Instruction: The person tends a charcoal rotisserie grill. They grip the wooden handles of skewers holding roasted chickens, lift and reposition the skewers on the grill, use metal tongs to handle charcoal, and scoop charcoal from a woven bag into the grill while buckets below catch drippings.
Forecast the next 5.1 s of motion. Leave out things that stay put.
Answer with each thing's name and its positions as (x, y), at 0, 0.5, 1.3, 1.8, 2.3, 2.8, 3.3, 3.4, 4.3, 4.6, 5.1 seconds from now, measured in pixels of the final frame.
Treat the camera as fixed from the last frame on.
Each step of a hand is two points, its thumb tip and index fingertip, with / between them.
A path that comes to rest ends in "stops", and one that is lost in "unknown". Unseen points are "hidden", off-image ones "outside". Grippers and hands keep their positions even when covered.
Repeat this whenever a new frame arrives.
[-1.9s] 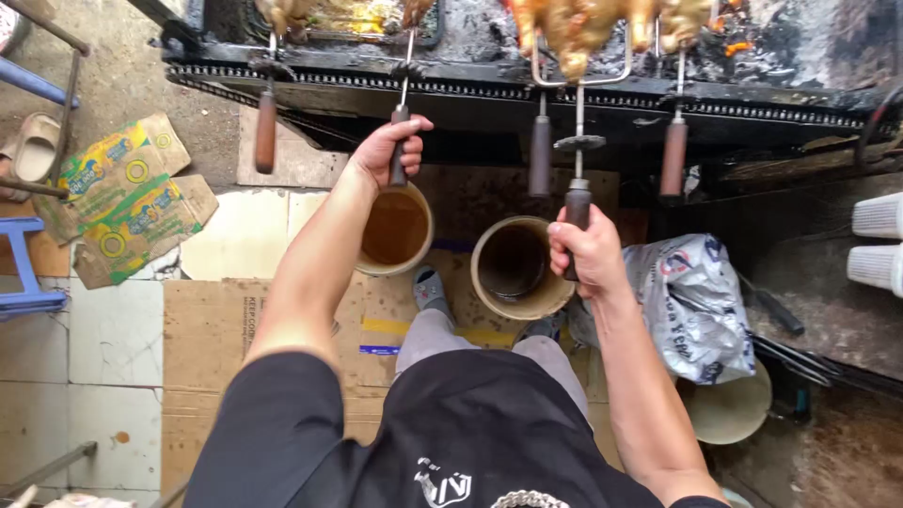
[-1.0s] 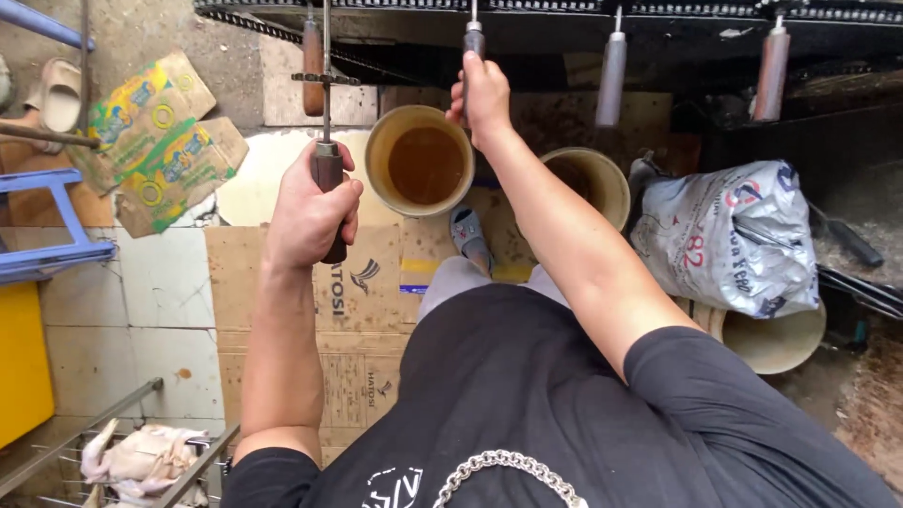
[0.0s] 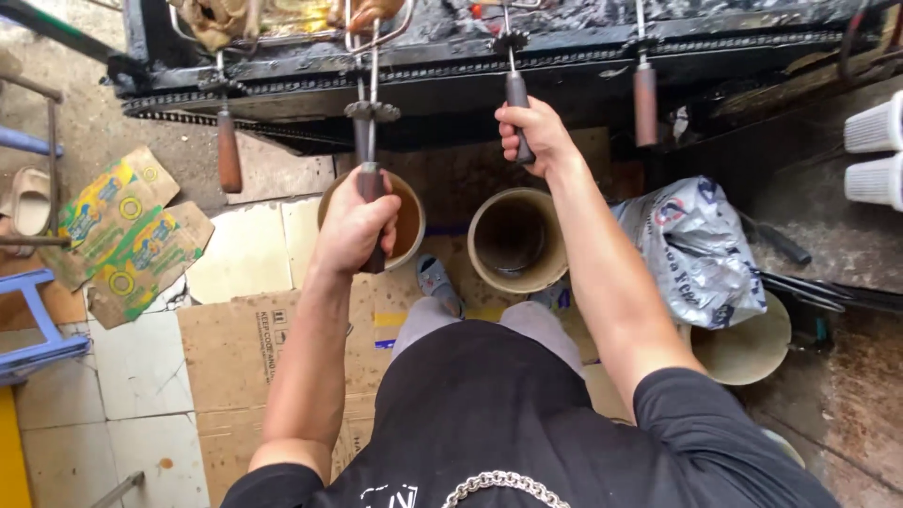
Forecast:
chicken skewer with dark wooden handle: (370, 183) (373, 180) (430, 187) (437, 196) (414, 165) (369, 157) (328, 150) (330, 162) (568, 68) (614, 51) (642, 58)
chicken skewer with gray-brown handle: (516, 96) (809, 36) (809, 25) (775, 64) (801, 48) stops
chicken skewer with reddish wooden handle: (645, 93) (645, 93) (645, 93) (645, 93) (645, 93) (646, 58) (545, 67) (529, 66) (500, 58) stops
left hand: (398, 199)/(386, 191) (418, 189)/(407, 180) (486, 191)/(476, 179) (496, 199)/(487, 187) (470, 172)/(459, 163) (418, 164)/(409, 154) (376, 151)/(366, 139) (373, 164)/(363, 153) (605, 84)/(594, 78) (644, 64)/(638, 65) (672, 80)/(642, 57)
right hand: (499, 112)/(507, 111) (711, 81)/(723, 79) (750, 45)/(746, 43) (784, 62)/(754, 83) (709, 67)/(722, 57) (614, 86)/(625, 84) (524, 89)/(532, 86) (514, 77)/(526, 90) (647, 313)/(648, 320) (665, 344)/(667, 351) (700, 281)/(696, 284)

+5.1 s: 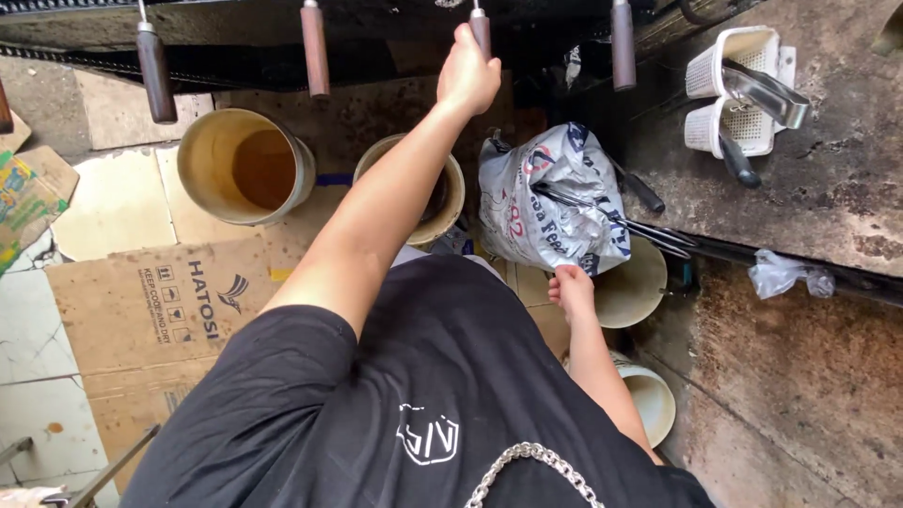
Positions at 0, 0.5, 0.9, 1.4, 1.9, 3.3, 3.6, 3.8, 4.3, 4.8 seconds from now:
chicken skewer with dark wooden handle: (480, 31) (462, 30) stops
left hand: (495, 60)/(466, 32) (386, 223)/(377, 217) (310, 320)/(343, 312) outside/(219, 487) outside (348, 155)/(342, 162) (341, 231)/(350, 238) (346, 232)/(357, 230) (359, 243)/(373, 242) (361, 211)/(359, 211)
right hand: (559, 268)/(556, 270) (537, 282)/(535, 282) (526, 216)/(525, 218) (497, 250)/(497, 253) (503, 284)/(501, 284) (483, 267)/(481, 269) (484, 267)/(483, 268) (478, 250)/(478, 250) (477, 247)/(478, 246) (475, 256)/(476, 256)

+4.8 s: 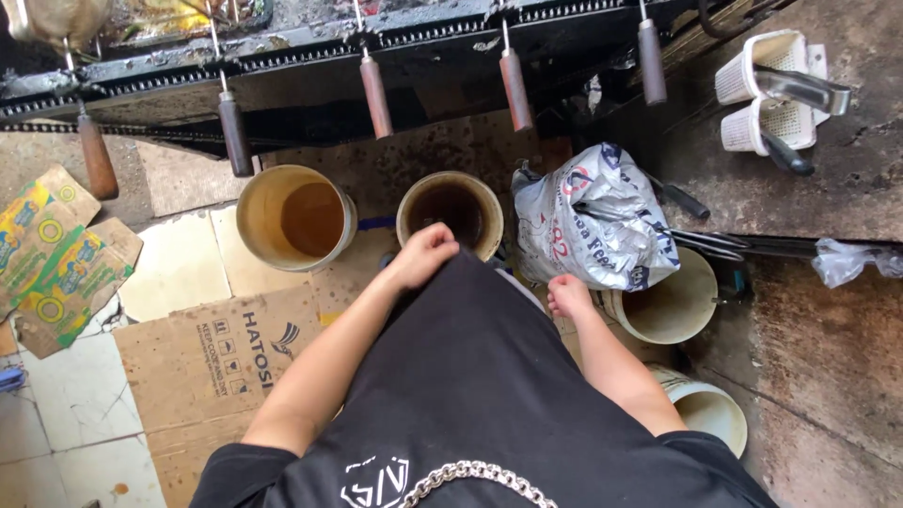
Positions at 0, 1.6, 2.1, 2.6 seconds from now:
left hand: (459, 252)/(455, 253) (369, 260)/(368, 260) (401, 282)/(399, 279) (548, 231)/(545, 228)

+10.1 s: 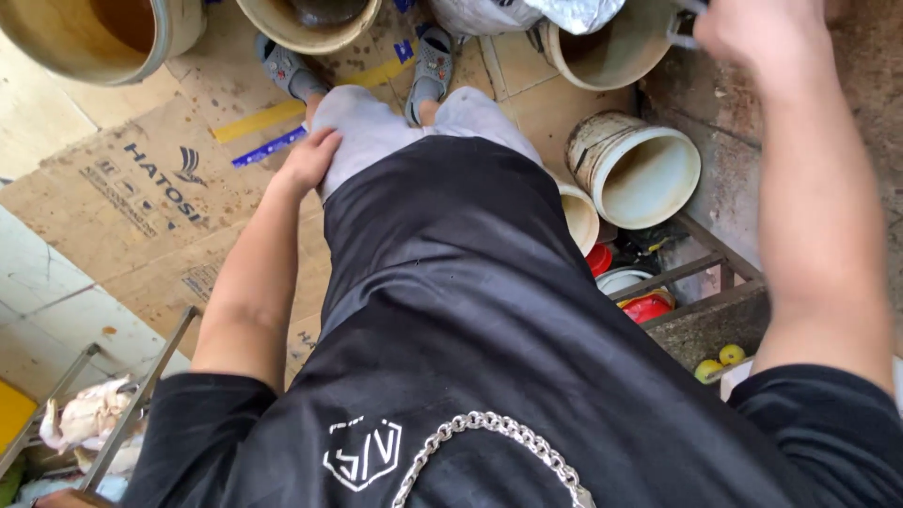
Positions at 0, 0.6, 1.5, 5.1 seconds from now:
long metal charcoal tongs: (686, 21) outside outside outside
left hand: (340, 142)/(335, 132) (301, 132)/(292, 124) (153, 121)/(166, 125) (173, 100)/(183, 99)
right hand: (724, 32)/(721, 3) (766, 106)/(787, 29) outside outside

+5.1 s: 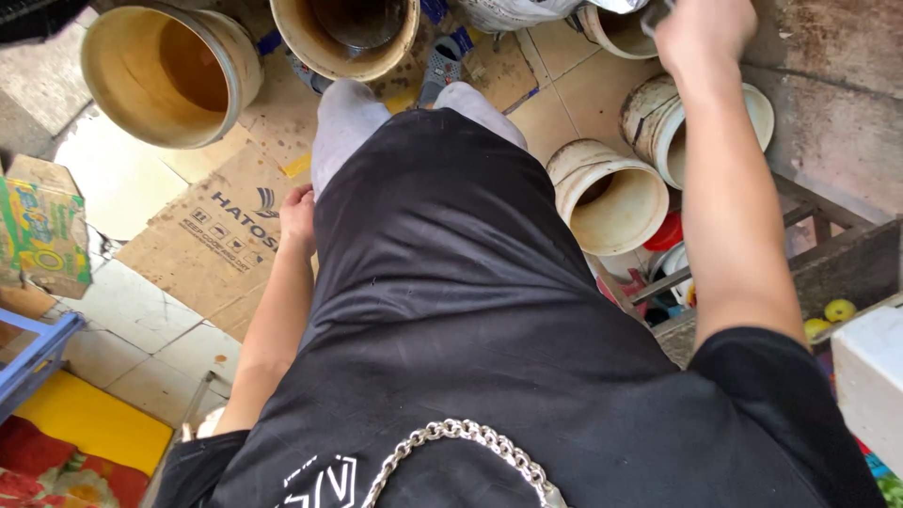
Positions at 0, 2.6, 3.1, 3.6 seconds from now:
long metal charcoal tongs: (655, 17) outside outside outside
left hand: (312, 190)/(316, 185) (273, 228)/(276, 218) (254, 221)/(256, 211) (270, 252)/(274, 243)
right hand: (678, 24)/(672, 11) outside unknown

